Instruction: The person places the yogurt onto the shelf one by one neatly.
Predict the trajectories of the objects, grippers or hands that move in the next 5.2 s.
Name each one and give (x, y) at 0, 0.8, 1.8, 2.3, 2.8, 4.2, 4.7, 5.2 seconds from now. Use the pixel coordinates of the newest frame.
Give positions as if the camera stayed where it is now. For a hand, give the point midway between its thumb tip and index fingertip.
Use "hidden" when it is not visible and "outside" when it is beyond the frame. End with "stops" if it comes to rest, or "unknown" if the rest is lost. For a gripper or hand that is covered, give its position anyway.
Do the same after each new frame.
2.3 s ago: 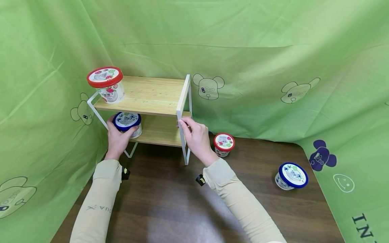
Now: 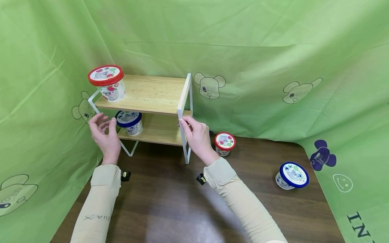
left hand: (110, 115) (94, 103) (99, 102) stops
right hand: (182, 121) (183, 121) (182, 120) (187, 121) (198, 123) (211, 139) (218, 144) (226, 144)

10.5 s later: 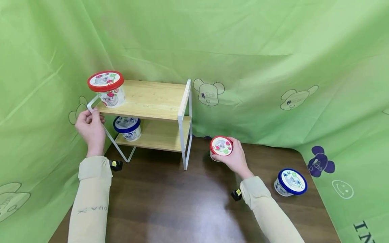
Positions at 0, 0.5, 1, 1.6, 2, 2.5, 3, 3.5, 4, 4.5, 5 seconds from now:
red-lidded yogurt cup: (221, 148) (219, 145) (218, 144) (213, 142) (207, 140) (196, 138) (183, 140) (167, 139) (151, 129) (137, 120) (135, 103)
right hand: (224, 148) (223, 145) (221, 143) (216, 141) (210, 140) (197, 138) (183, 140) (167, 139) (151, 129) (138, 117) (136, 101)

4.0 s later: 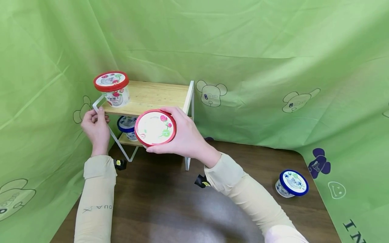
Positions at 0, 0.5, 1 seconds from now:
red-lidded yogurt cup: (156, 129) (142, 120) (141, 103)
right hand: (155, 129) (143, 117) (142, 101)

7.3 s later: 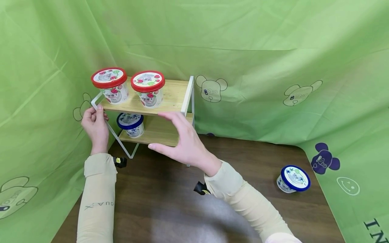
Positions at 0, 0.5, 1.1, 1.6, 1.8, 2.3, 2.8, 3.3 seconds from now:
right hand: (157, 130) (165, 142) (173, 145) (184, 145) (189, 145) (201, 144) (218, 140) (236, 140)

